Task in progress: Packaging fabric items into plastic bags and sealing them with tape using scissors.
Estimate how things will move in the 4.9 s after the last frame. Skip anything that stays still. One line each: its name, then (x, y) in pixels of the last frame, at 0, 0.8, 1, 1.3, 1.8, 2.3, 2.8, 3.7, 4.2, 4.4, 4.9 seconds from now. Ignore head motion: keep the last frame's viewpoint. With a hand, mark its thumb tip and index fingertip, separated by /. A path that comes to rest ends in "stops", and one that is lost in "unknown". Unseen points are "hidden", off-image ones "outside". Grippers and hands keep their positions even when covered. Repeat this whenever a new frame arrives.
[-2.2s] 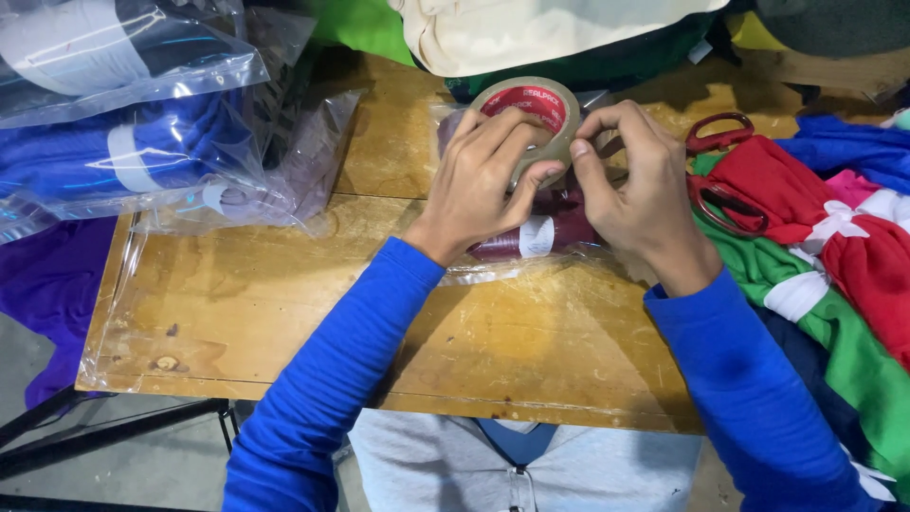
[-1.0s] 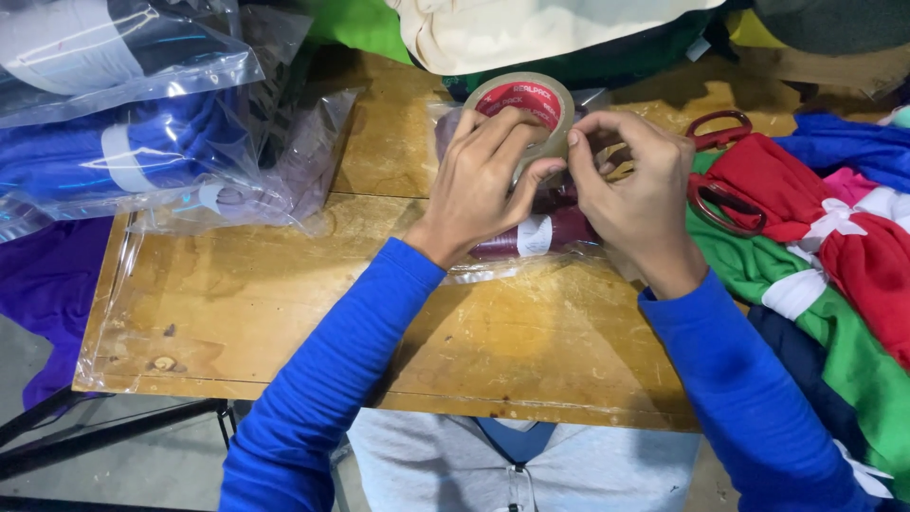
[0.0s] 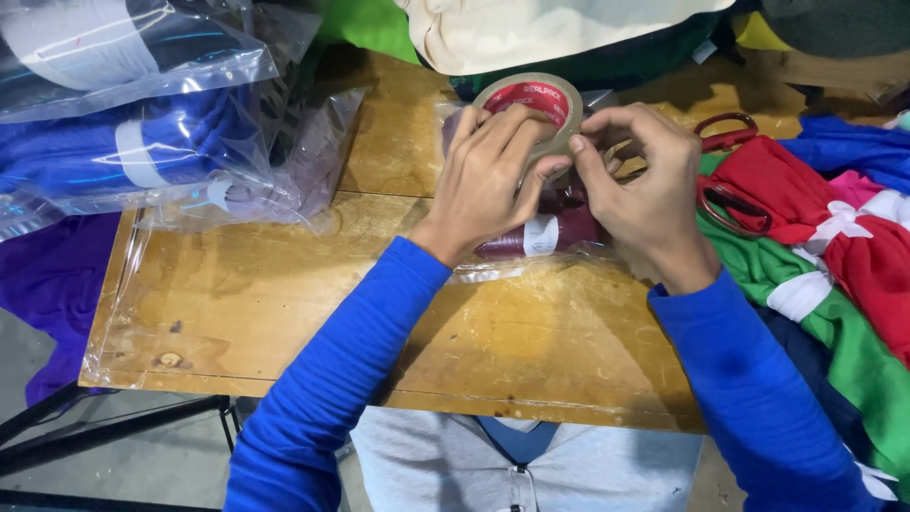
left hand: (565, 158)/(551, 140) (567, 162)/(548, 146) (566, 161)/(551, 145) (563, 162)/(551, 147) (559, 153)/(546, 136) (559, 156)/(547, 138) (558, 153)/(544, 138) (558, 158)/(548, 143) (553, 145)/(541, 129) (552, 144)/(540, 128) (558, 152)/(544, 135)
right hand: (576, 138)/(585, 130) (578, 139)/(579, 140) (583, 140)/(579, 145) (585, 145)/(583, 151) (573, 143)/(581, 132) (580, 145)/(580, 132) (573, 138)/(571, 131) (571, 153)/(577, 155) (568, 148)/(578, 125) (562, 144)/(573, 129) (571, 140)/(575, 136)

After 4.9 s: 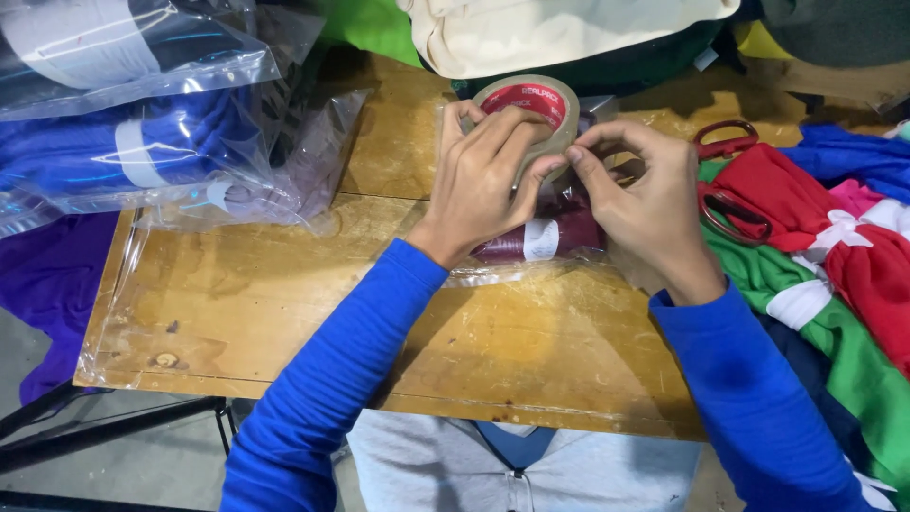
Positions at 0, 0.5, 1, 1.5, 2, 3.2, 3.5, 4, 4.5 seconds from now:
roll of clear tape with red core: (528, 118) (526, 117) (530, 119) (528, 119) (530, 120) (542, 149) (594, 114) (718, 76) (539, 101)
left hand: (560, 157)/(547, 139) (564, 157)/(547, 140) (563, 158)/(549, 140) (561, 158)/(545, 140) (565, 158)/(550, 142) (498, 116)/(528, 121) (480, 109)/(493, 95) (503, 124)/(508, 107) (554, 159)/(540, 110)
right hand: (574, 144)/(578, 140) (573, 154)/(575, 154) (576, 154)/(582, 146) (572, 145)/(580, 140) (577, 143)/(580, 141) (526, 205)/(561, 156) (546, 175)/(608, 157) (710, 92)/(728, 76) (563, 157)/(582, 135)

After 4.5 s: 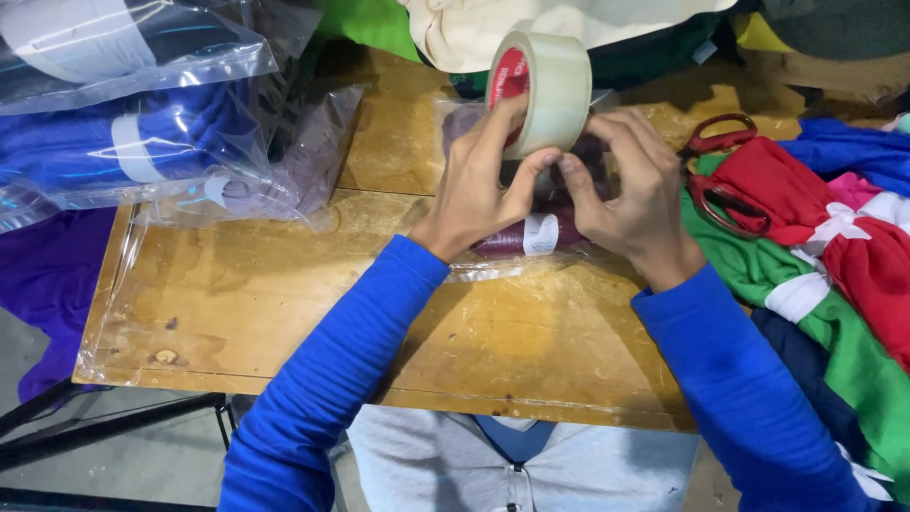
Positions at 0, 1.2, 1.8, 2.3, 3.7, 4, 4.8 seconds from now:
roll of clear tape with red core: (539, 95) (536, 98) (538, 108) (538, 113) (537, 117) (538, 116) (526, 111)
left hand: (554, 153)/(540, 105) (557, 163)/(557, 112) (558, 172)/(563, 120) (556, 175)/(565, 122) (557, 178)/(572, 127) (558, 179)/(573, 129) (554, 168)/(557, 120)
right hand: (562, 152)/(581, 129) (584, 129)/(585, 128) (586, 145)/(593, 144) (585, 151)/(593, 150) (589, 148)/(595, 148) (587, 155)/(594, 153) (570, 142)/(574, 133)

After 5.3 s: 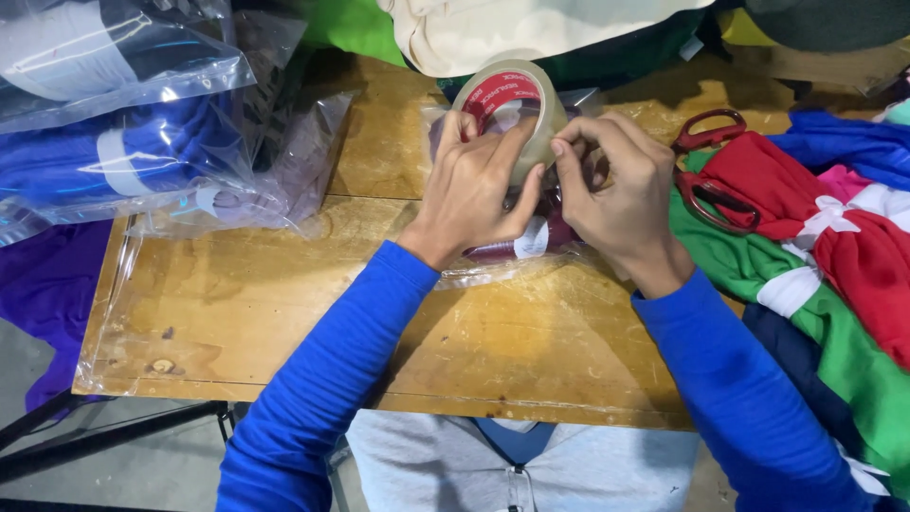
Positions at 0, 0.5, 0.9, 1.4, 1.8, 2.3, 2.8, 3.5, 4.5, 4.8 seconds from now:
roll of clear tape with red core: (509, 114) (520, 128) (524, 144) (510, 137) (509, 134) (525, 145) (527, 140) (524, 151) (513, 151) (527, 153)
red-handled scissors: (695, 166) (695, 166) (695, 166) (695, 166) (695, 166) (695, 166) (695, 166) (695, 166) (674, 153) (674, 151)
left hand: (538, 169)/(539, 123) (550, 179)/(548, 132) (557, 185)/(546, 141) (537, 176)/(528, 140) (544, 182)/(555, 120) (555, 169)/(560, 139) (547, 155)/(548, 150) (524, 118)/(524, 122) (503, 108)/(509, 106) (517, 119)/(522, 121)
right hand: (558, 139)/(558, 140) (568, 141)/(576, 146) (573, 138)/(577, 151) (567, 140)/(570, 150) (562, 147)/(566, 153) (567, 157)/(573, 158) (570, 149)/(575, 142) (516, 197)/(546, 100) (659, 168)/(668, 126) (659, 162)/(664, 132)

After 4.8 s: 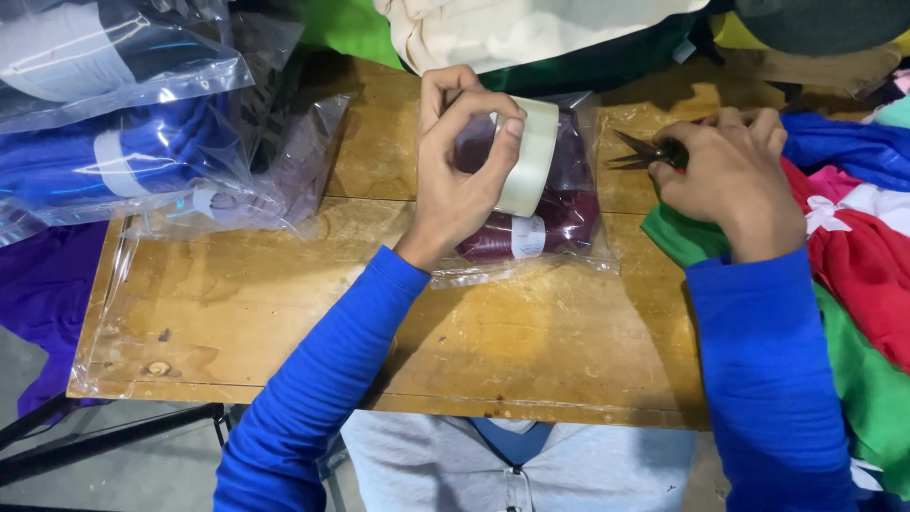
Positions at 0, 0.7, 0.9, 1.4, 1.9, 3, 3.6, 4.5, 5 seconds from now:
roll of clear tape with red core: (523, 154) (511, 126) (489, 126) (490, 131) (508, 137) (518, 141) (516, 141) (518, 144) (522, 146)
red-handled scissors: (668, 152) (644, 101) (653, 107) (602, 104) (597, 141) (601, 149) (597, 149) (600, 142) (600, 138)
left hand: (513, 120)/(519, 122) (504, 114)/(508, 110) (477, 96)/(478, 93) (477, 91)/(482, 94) (506, 110)/(508, 112) (515, 117)/(519, 116) (511, 116)/(517, 107) (512, 119)/(517, 111) (518, 129)/(525, 116)
right hand: (654, 162)/(659, 133) (625, 114)/(631, 79) (626, 100)/(615, 78) (612, 154)/(597, 62) (619, 177)/(586, 105) (638, 169)/(588, 121) (604, 174)/(586, 118) (600, 172)/(589, 111) (593, 172)/(589, 101)

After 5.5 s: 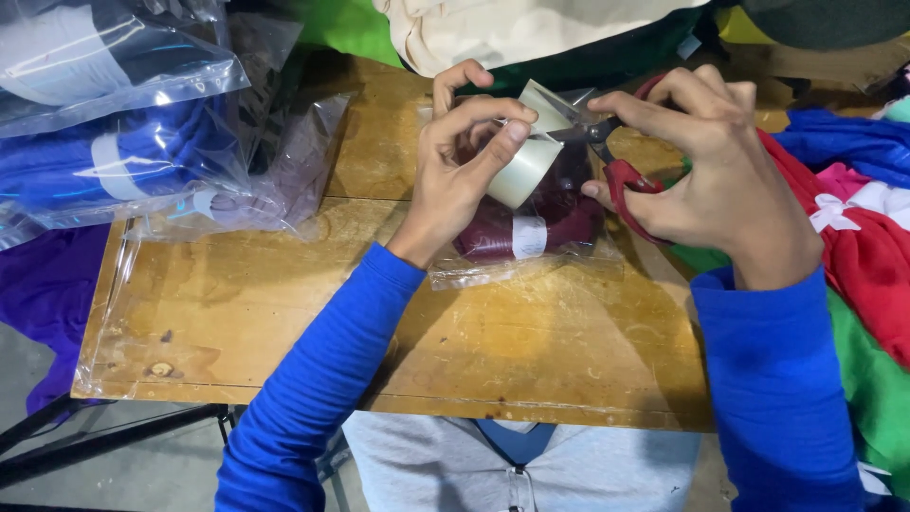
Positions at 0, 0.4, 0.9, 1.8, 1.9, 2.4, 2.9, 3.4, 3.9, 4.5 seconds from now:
roll of clear tape with red core: (529, 144) (529, 146) (527, 146) (517, 146) (505, 142) (460, 115) (522, 170) (686, 102) (715, 102) (715, 102)
red-handled scissors: (606, 139) (597, 146) (595, 150) (614, 130) (629, 108) (691, 154) (784, 148) stops
plastic bag of maroon fabric rolls: (529, 208) (529, 208) (529, 208) (529, 208) (529, 208) (529, 208) (529, 208) (529, 208) (521, 187) (573, 172)
left hand: (523, 130)/(530, 117) (530, 133)/(533, 121) (527, 130)/(534, 117) (514, 111)/(472, 28) (519, 117)/(463, 23) (449, 98)/(438, 13) (524, 163)/(512, 79) (475, 121)/(463, 30) (465, 100)/(459, 35) (475, 129)/(481, 39)
right hand: (594, 188)/(591, 108) (589, 182)/(586, 119) (603, 174)/(587, 122) (623, 149)/(607, 95) (619, 142)/(630, 71) (687, 184)/(722, 106) (562, 175)/(526, 125) (636, 143)/(667, 65) (554, 163)/(611, 116) (630, 144)/(666, 78)

